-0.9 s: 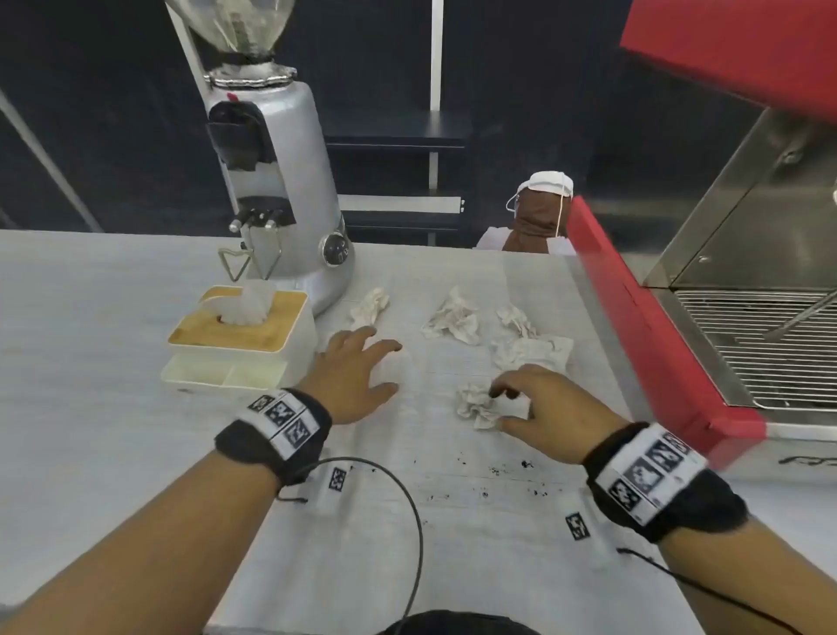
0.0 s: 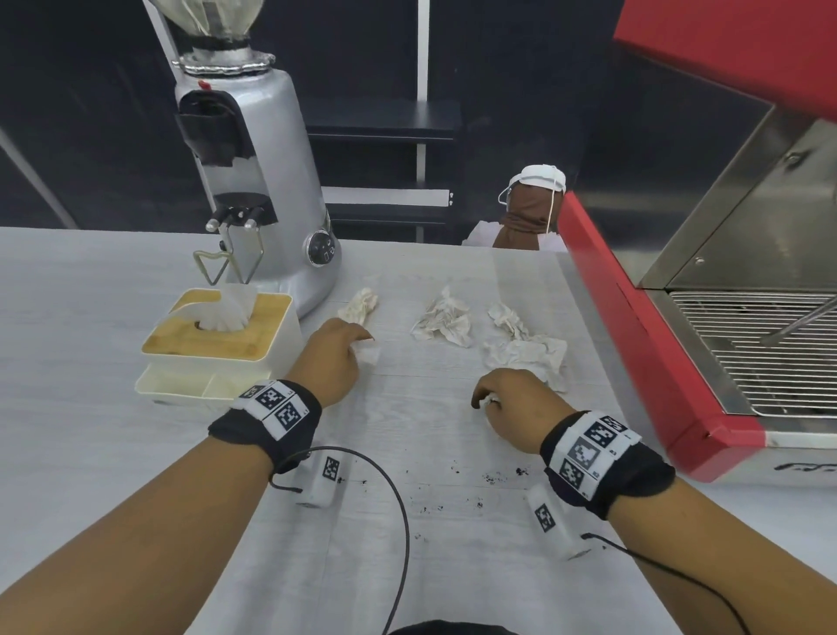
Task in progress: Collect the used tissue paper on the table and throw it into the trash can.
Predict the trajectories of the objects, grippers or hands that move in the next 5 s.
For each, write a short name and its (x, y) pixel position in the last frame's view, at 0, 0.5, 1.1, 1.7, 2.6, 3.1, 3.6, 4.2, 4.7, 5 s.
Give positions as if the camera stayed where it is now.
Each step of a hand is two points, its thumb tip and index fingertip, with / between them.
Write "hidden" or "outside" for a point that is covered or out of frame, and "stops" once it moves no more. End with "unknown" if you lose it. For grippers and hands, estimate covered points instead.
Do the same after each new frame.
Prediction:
small twisted stained tissue: (358, 306) (368, 295) (384, 306) hidden hidden hidden hidden hidden hidden hidden
crumpled stained tissue: (445, 319) (445, 319) (445, 319) (452, 316) (421, 324) (495, 369) (759, 536) outside outside outside
small crumpled white tissue: (489, 399) (515, 378) hidden hidden hidden hidden hidden hidden hidden hidden
large crumpled white tissue: (528, 355) (528, 355) (509, 363) (542, 360) (520, 356) (605, 411) outside outside outside outside
left hand: (345, 348)/(370, 339) (362, 306)/(367, 283) (388, 308)/(384, 316) (463, 328)/(461, 285) (438, 330)/(423, 330) (523, 385)/(510, 386) (808, 577)/(805, 575) outside outside outside
right hand: (493, 400)/(474, 410) (494, 376)/(498, 377) (505, 385)/(524, 341) (540, 380)/(551, 384) (498, 358)/(525, 363) (561, 416)/(581, 404) (833, 599)/outside outside outside outside

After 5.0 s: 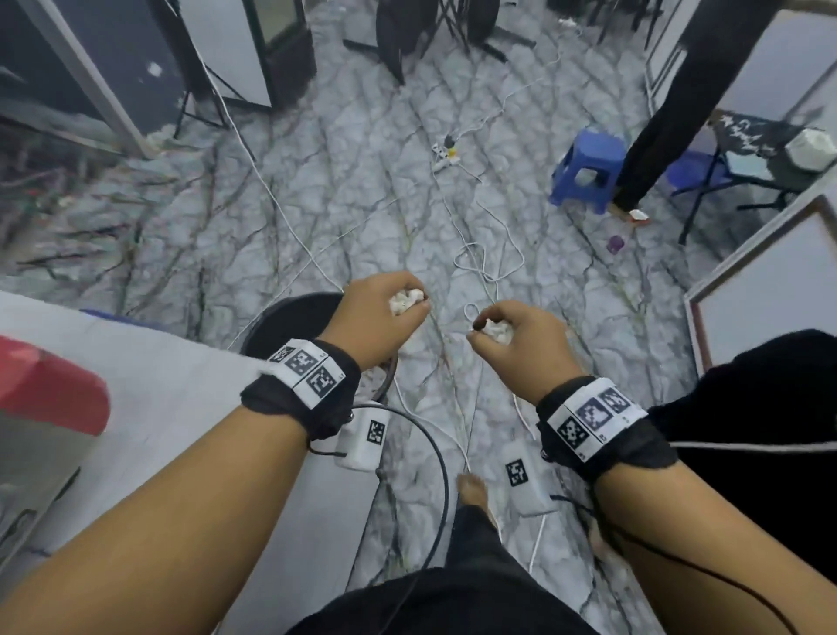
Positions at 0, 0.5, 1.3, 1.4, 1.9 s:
crumpled stained tissue: (405, 301) (340, 233) (221, 244) (227, 256) (277, 323)
large crumpled white tissue: (497, 331) (420, 217) (276, 207) (278, 214) (315, 278)
left hand: (427, 303)/(424, 305) (356, 218)/(358, 225) (224, 225)/(224, 232) (228, 235)/(229, 242) (274, 305)/(274, 311)
right hand: (472, 333)/(476, 330) (405, 226)/(407, 225) (268, 220)/(271, 218) (273, 228)/(274, 225) (293, 281)/(304, 285)

